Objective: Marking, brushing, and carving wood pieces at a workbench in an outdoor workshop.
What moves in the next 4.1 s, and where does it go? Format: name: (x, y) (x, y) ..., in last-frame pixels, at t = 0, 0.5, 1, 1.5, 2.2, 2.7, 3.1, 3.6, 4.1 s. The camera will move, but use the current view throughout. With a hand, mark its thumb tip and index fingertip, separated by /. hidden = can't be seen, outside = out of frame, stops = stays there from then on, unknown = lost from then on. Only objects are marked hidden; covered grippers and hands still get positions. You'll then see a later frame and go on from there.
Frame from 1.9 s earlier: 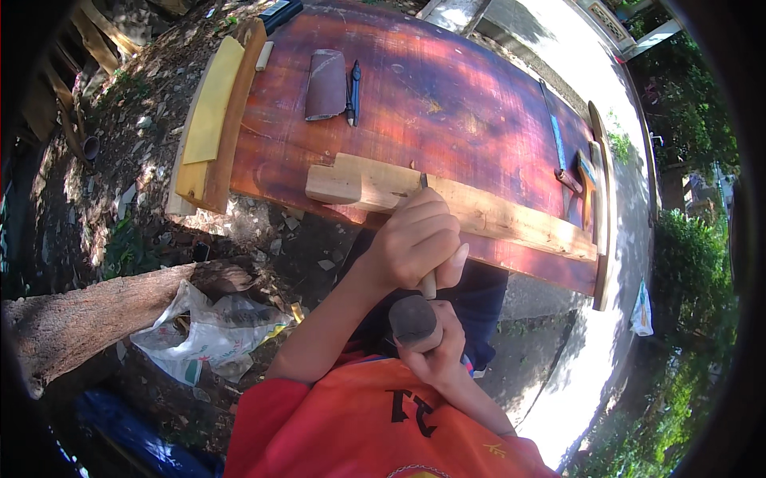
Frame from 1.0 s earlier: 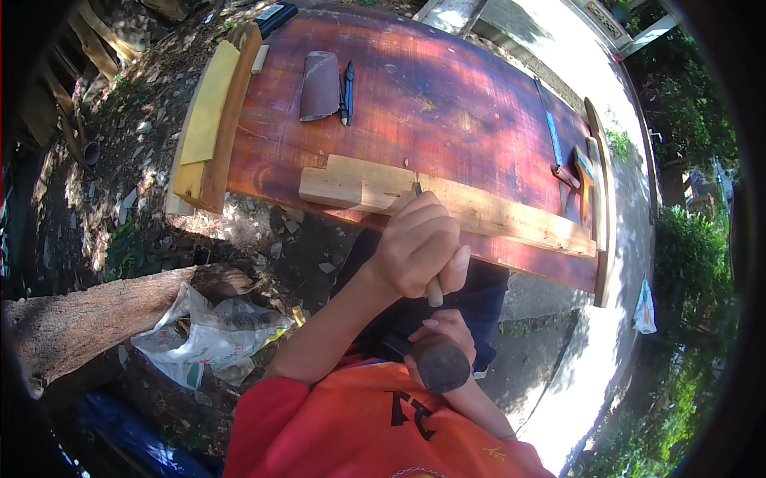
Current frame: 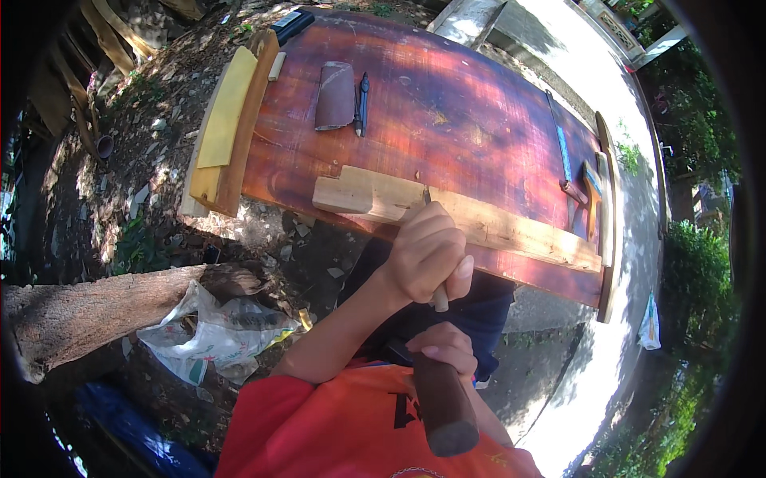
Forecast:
dark wooden mallet: (443, 404) (449, 400) (442, 405) (450, 389) (433, 416) (421, 349) (409, 419) (414, 407) (427, 404)
left hand: (467, 248)/(448, 259) (467, 247)/(444, 259) (469, 240)/(447, 251) (468, 272)/(442, 276) (474, 258)/(450, 266) (468, 253)/(445, 262) (463, 255)/(442, 263) (465, 253)/(445, 260) (463, 250)/(444, 257)
right hand: (396, 359)/(418, 330) (395, 359)/(416, 331) (399, 371)/(417, 345) (408, 370)/(425, 340) (400, 383)/(423, 355) (379, 377)/(400, 347) (371, 391)/(386, 359) (367, 386)/(381, 358) (367, 392)/(391, 348)

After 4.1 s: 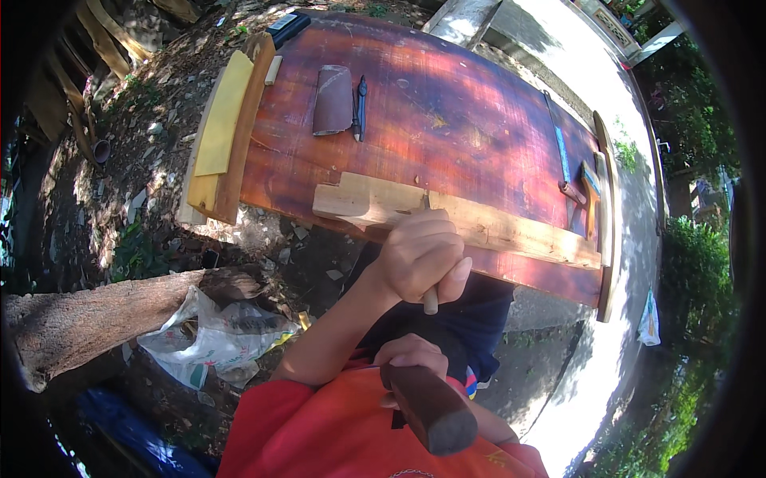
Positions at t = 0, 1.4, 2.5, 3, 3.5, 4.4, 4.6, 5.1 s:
wood chisel with light handle: (429, 257) (426, 240) (418, 235) (405, 221) (401, 212) (373, 131) (341, 168) (341, 204)
dark wooden mallet: (430, 407) (420, 371) (399, 319) (386, 301) (391, 339) (554, 268) (569, 260) (576, 269)
left hand: (464, 255)/(444, 262) (463, 235)/(448, 245) (450, 228)/(437, 239) (429, 223)/(421, 234) (425, 205)/(418, 209) (430, 106)/(397, 130) (420, 202)/(406, 160) (399, 248)/(397, 202)
right hand: (369, 396)/(393, 353) (373, 367)/(388, 331) (374, 369)/(392, 327) (364, 368)/(389, 317) (377, 359)/(401, 308) (521, 298)/(533, 266) (543, 283)/(556, 261) (563, 286)/(558, 265)

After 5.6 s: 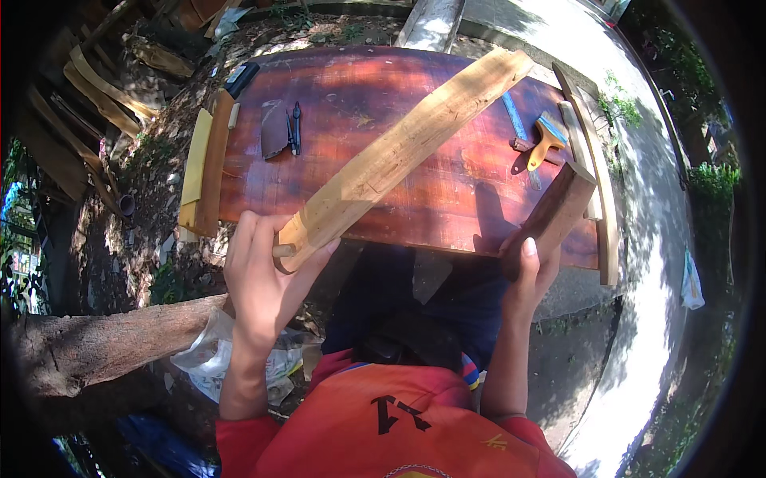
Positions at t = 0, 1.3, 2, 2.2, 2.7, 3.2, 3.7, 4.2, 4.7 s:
wood chisel with light handle: (273, 251) (351, 224) (357, 226) (358, 226) (430, 228) (433, 217) (429, 219) (422, 217) (423, 214)
dark wooden mallet: (552, 219) (541, 215) (536, 211) (537, 211) (539, 211) (540, 211) (539, 211) (550, 317) (547, 308)
long notched wooden plank: (401, 149) (417, 159) (405, 163) (398, 162) (363, 183) stops
left hand: (331, 245)/(298, 227) (398, 219)/(362, 193) (393, 224)/(364, 199) (393, 220)/(368, 193) (474, 240)/(475, 205) (486, 228)/(471, 212) (485, 224)/(463, 222) (475, 197)/(448, 215) (471, 199)/(449, 208)
right hand: (535, 240)/(529, 223) (526, 236)/(524, 224) (518, 234)/(526, 217) (517, 233)/(526, 216) (525, 232)/(529, 220) (524, 231)/(529, 218) (523, 233)/(529, 217) (486, 321)/(527, 265) (477, 314)/(531, 262)

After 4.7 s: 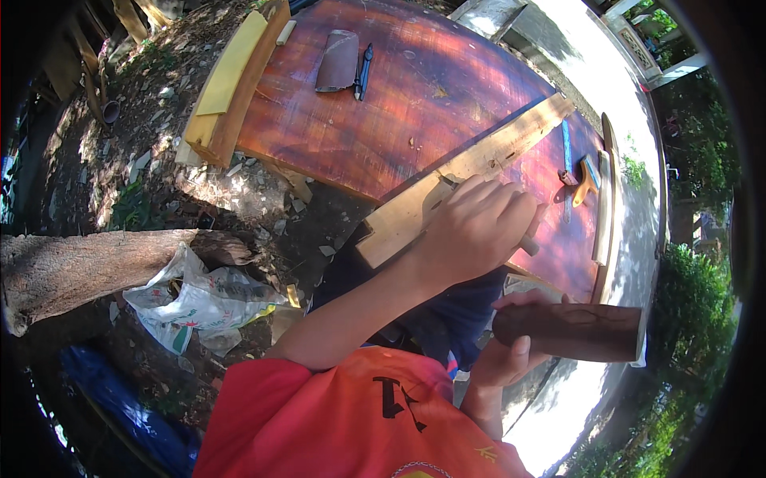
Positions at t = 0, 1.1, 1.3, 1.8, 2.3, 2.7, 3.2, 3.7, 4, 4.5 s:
wood chisel with light handle: (488, 213) (478, 209) (471, 203) (466, 197) (469, 194) (458, 185) stops
dark wooden mallet: (569, 331) (544, 338) (515, 297) (481, 276) (540, 351) (480, 266) (541, 322) (539, 227) (534, 209) (537, 249)
long notched wooden plank: (472, 170) (472, 170) (472, 170) (472, 170) (472, 170) (472, 170) (472, 170) (472, 170) (458, 138) (482, 133)
left hand: (538, 215)/(516, 216) (523, 215)/(506, 222) (520, 211)/(499, 219) (513, 204)/(497, 212) (515, 203)/(499, 209) (508, 194)/(490, 200) (506, 196)/(494, 196) (459, 204)/(449, 131) (418, 187)/(392, 136) (432, 195)/(410, 161)
right hand: (512, 323)/(558, 285) (491, 326)/(525, 286) (474, 316)/(507, 274) (453, 311)/(498, 276) (477, 320)/(520, 281) (453, 297)/(485, 265) (487, 316)/(520, 272) (527, 251)/(549, 241) (532, 231)/(555, 220) (506, 268)/(523, 250)

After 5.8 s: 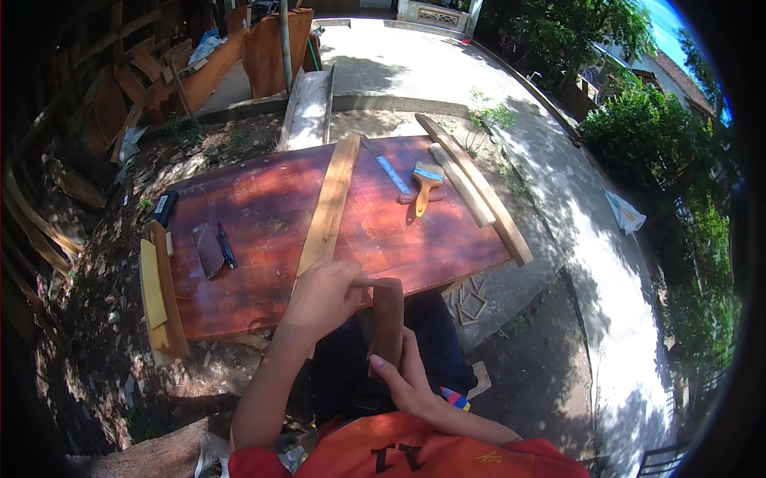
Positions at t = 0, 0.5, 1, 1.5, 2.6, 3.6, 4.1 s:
wood chisel with light handle: (347, 282) (336, 281) (343, 277) (350, 273) (357, 271) (331, 279) (325, 275)
dark wooden mallet: (385, 329) (376, 328) (395, 323) (409, 317) (477, 298) (463, 299) (432, 294)
left hand: (361, 283)/(352, 281) (358, 286)/(351, 280) (369, 281)/(357, 281) (376, 280)/(365, 276) (378, 278)/(370, 275) (363, 283)/(354, 279) (356, 275)/(342, 276)
right hand: (375, 357)/(387, 324) (369, 361)/(382, 326) (382, 352)/(390, 324) (395, 344)/(402, 321) (452, 318)/(461, 288) (421, 320)/(438, 290) (421, 319)/(429, 295)

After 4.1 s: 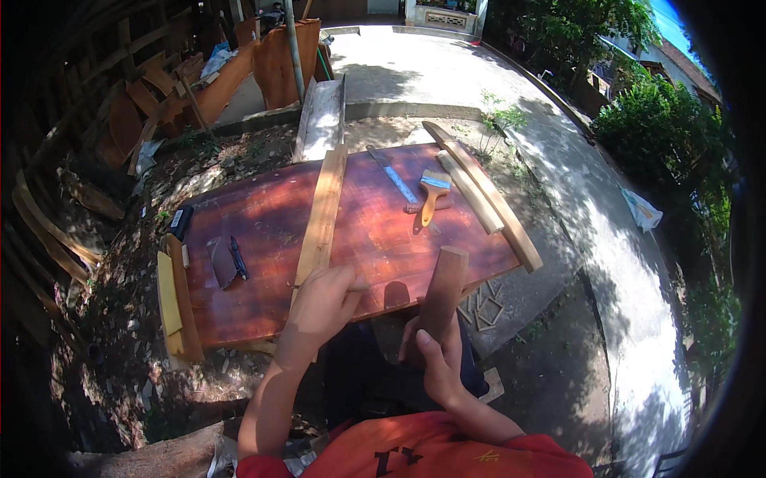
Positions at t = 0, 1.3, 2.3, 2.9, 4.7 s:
dark wooden mallet: (437, 305) (426, 292) hidden hidden hidden
long notched wooden plank: (318, 235) (318, 235) (309, 253) stops
left hand: (363, 286)/(349, 287) (361, 286)/(357, 276) (332, 316)/(292, 291) (329, 318)/(297, 293) (331, 311)/(297, 288)
right hand: (425, 330)/(434, 306) (415, 318)/(423, 299) (319, 294)/(326, 282) (340, 287)/(325, 273) (329, 286)/(325, 275)

